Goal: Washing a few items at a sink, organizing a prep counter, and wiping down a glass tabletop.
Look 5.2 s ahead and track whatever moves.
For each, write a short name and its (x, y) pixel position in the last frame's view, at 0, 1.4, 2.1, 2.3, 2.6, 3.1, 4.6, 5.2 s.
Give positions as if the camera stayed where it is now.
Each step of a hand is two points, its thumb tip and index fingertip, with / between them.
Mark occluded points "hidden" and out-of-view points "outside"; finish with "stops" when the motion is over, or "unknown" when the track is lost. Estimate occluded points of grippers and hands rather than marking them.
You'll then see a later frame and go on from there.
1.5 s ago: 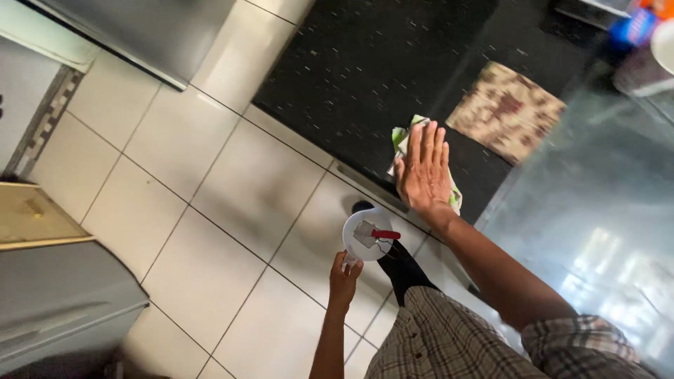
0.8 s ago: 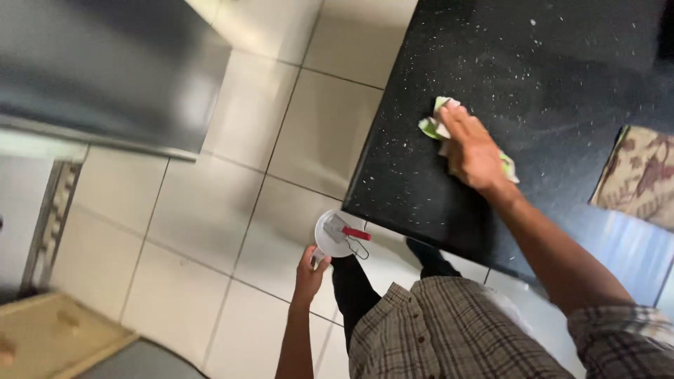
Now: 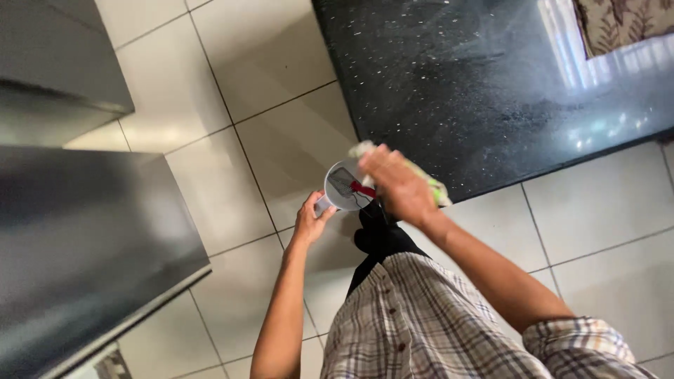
green and white cloth: (400, 174) (321, 24) outside outside (310, 22) outside (458, 121) outside
clear plastic jug with red-handled grater: (350, 185) (303, 82) (296, 54) (297, 48) (287, 43) (292, 44) (282, 34) outside
left hand: (335, 209)/(326, 193) (285, 95)/(283, 87) (270, 60)/(270, 54) (272, 56)/(272, 48) (270, 57)/(267, 48) (268, 54)/(267, 49) (260, 44)/(259, 41) outside
right hand: (389, 184)/(365, 160) (324, 70)/(314, 29) outside outside (295, 14)/outside outside (416, 123)/(466, 122) outside

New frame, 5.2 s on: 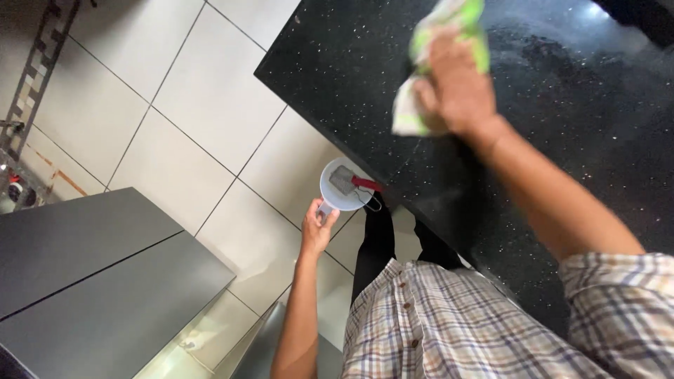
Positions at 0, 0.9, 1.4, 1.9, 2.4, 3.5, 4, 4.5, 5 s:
green and white cloth: (440, 68) outside (273, 24) outside outside (437, 8) outside (582, 243) (305, 46)
clear plastic jug with red-handled grater: (347, 184) (302, 139) (270, 99) (278, 103) (291, 125) (344, 182) (398, 220) (396, 225) (321, 206)
left hand: (338, 212)/(330, 204) (292, 167)/(285, 160) (266, 125)/(259, 122) (273, 126)/(268, 125) (287, 149)/(282, 142) (330, 207)/(324, 200) (388, 250)/(380, 238) (385, 255)/(376, 244) (317, 239)/(310, 229)
right hand: (419, 88)/(439, 45) outside (293, 51)/(263, 24) outside outside (401, 46)/outside outside (518, 257)/(585, 226) (284, 63)/(289, 10)

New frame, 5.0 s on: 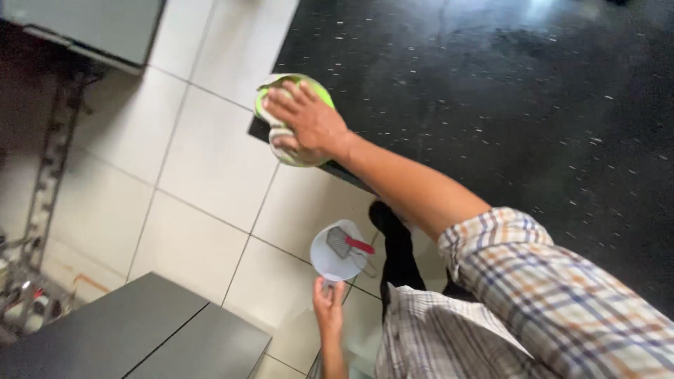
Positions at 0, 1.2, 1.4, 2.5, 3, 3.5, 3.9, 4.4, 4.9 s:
green and white cloth: (293, 118) outside outside outside outside outside outside outside outside
clear plastic jug with red-handled grater: (338, 251) (416, 286) (414, 295) hidden hidden (596, 301) outside outside outside
brown floral pot holder: hidden outside outside (536, 83) stops
left hand: (342, 284)/(333, 275) (432, 322)/(415, 308) (429, 329)/(413, 317) unknown
right hand: (278, 137)/(273, 93) outside outside outside outside outside outside outside outside

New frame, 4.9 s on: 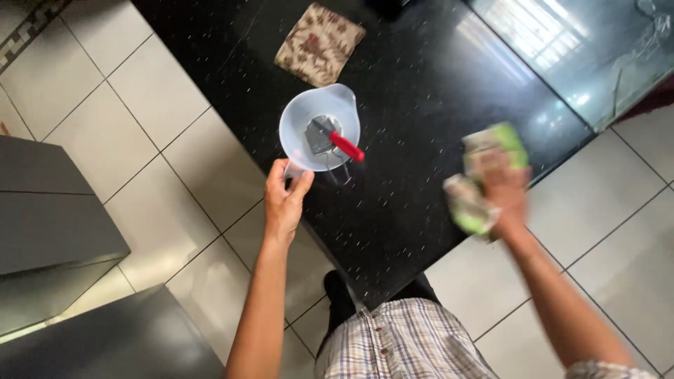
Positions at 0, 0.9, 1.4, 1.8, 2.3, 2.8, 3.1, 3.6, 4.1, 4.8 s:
green and white cloth: (487, 177) (404, 68) (540, 151) (514, 137) (369, 137) (396, 180) (508, 165) (355, 215) (344, 140) (243, 145)
clear plastic jug with red-handled grater: (319, 128) (307, 89) (303, 120) (317, 121) (318, 93) (357, 90) (358, 93) (299, 96) (183, 109) (158, 110)
left hand: (311, 171)/(302, 165) (305, 131)/(296, 127) (303, 164)/(293, 155) (315, 164)/(306, 156) (319, 138)/(309, 128) (351, 137)/(340, 129) (351, 140)/(340, 129) (303, 141)/(293, 134) (192, 150)/(187, 147) (161, 143)/(156, 134)
right hand: (460, 193)/(483, 152) (393, 110)/(373, 75) (555, 134)/(563, 128) (511, 150)/(512, 122) (356, 176)/(354, 140) (386, 217)/(385, 195) (483, 191)/(500, 158) (359, 242)/(346, 221) (330, 178)/(318, 150) (245, 144)/(234, 128)

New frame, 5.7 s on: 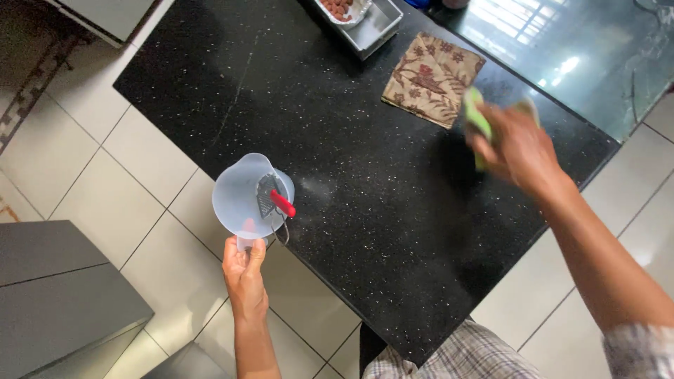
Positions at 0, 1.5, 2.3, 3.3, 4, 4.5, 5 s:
green and white cloth: (493, 124) (567, 95) (625, 204) outside outside outside outside
clear plastic jug with red-handled grater: (252, 197) (348, 226) (525, 238) outside outside outside outside
left hand: (259, 238)/(252, 224) (361, 275)/(343, 255) (541, 290)/(514, 268) outside outside outside outside
right hand: (479, 121)/(479, 119) (544, 111)/(552, 85) (631, 187)/(620, 187) outside outside outside outside

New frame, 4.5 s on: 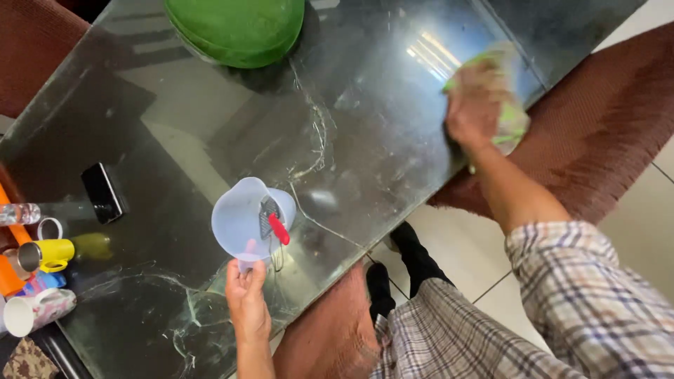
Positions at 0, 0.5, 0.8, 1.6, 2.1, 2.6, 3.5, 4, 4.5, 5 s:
green and white cloth: (490, 100) (348, 223) (493, 125) (375, 140) (218, 252) (263, 161) (290, 143) (150, 274) (205, 362) (345, 169)
clear plastic jug with red-handled grater: (252, 219) (273, 173) (245, 212) (169, 301) (169, 365) (177, 376) outside outside outside (158, 356)
left hand: (259, 261)/(251, 246) (284, 217)/(273, 204) (256, 254)/(247, 242) (187, 336)/(179, 327) outside outside outside outside outside outside
right hand: (452, 92)/(476, 73) (332, 236)/(322, 218) (461, 115)/(498, 94) (352, 143)/(351, 111) (207, 282)/(187, 259) (245, 174)/(228, 152) (266, 153)/(265, 120) (137, 306)/(118, 283) outside (320, 181)/(312, 153)

